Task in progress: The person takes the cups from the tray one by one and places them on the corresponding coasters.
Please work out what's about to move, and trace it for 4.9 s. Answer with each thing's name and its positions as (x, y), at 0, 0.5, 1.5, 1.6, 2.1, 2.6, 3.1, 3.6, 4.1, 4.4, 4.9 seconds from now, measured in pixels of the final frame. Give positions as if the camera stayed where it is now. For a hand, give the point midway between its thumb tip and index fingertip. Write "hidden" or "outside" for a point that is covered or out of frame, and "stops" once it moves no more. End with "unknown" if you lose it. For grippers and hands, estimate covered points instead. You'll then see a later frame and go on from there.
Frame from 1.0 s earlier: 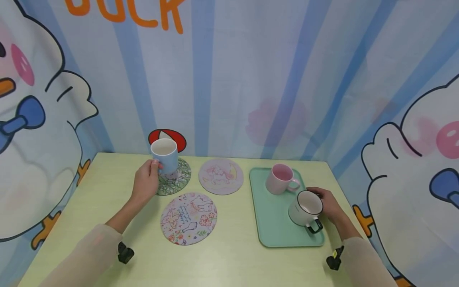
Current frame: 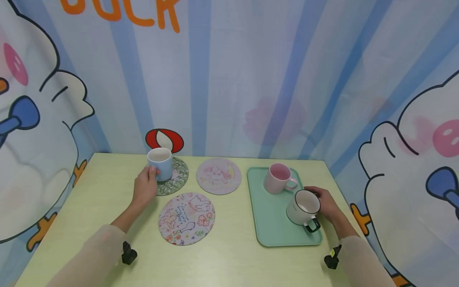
left hand: (161, 168) (161, 169) (163, 171) (163, 171) (163, 171) (159, 169) (158, 166) (160, 164) (167, 162) (173, 163) (184, 166)

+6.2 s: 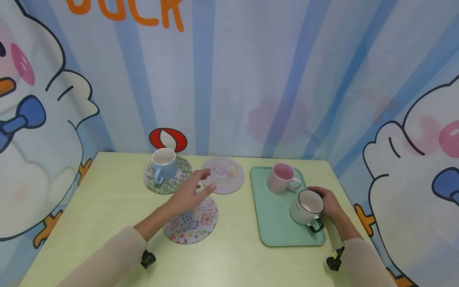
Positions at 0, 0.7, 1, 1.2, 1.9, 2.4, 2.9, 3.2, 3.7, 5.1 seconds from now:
left hand: (214, 176) (233, 188) (239, 191) (244, 191) (260, 198) (268, 204) (278, 210) (287, 215) (295, 217) (309, 219)

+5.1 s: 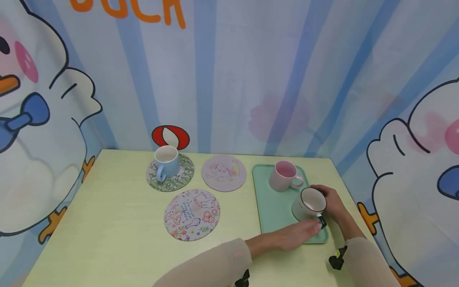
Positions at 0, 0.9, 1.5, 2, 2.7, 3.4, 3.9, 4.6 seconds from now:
left hand: (312, 217) (311, 223) (299, 218) (292, 211) (294, 210) (294, 211) (293, 211) (288, 207)

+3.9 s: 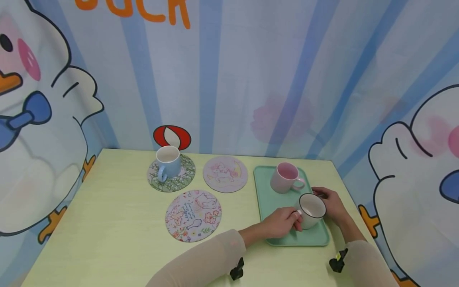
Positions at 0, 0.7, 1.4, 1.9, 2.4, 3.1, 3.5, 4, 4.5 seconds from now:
white mug with black rim and handle: (310, 211) (305, 210) (298, 210) (293, 210) (291, 211) (287, 207) (282, 202) (275, 197) (265, 183)
left hand: (295, 212) (289, 208) (282, 208) (277, 208) (274, 210) (269, 208) (266, 205) (260, 200) (252, 188)

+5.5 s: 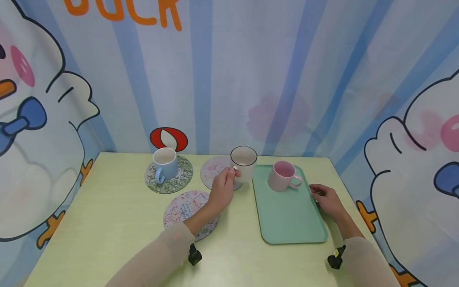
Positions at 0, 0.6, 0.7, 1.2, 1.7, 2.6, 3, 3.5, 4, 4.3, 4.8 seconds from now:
white mug with black rim and handle: (243, 163) (233, 159) (232, 158) (226, 158) (223, 159) stops
left hand: (235, 170) (228, 165) (227, 164) (224, 164) (222, 165) (223, 168) (223, 168) (224, 169) (221, 167) (217, 167) (215, 162)

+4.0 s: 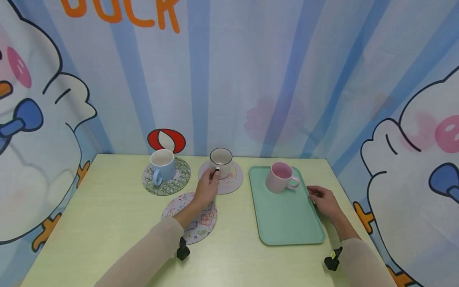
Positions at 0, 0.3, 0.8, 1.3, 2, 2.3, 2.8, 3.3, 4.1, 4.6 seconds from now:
left hand: (219, 169) (215, 168) (212, 164) (219, 161) (234, 162) (240, 164) (251, 167) (261, 174) (272, 182) (286, 186)

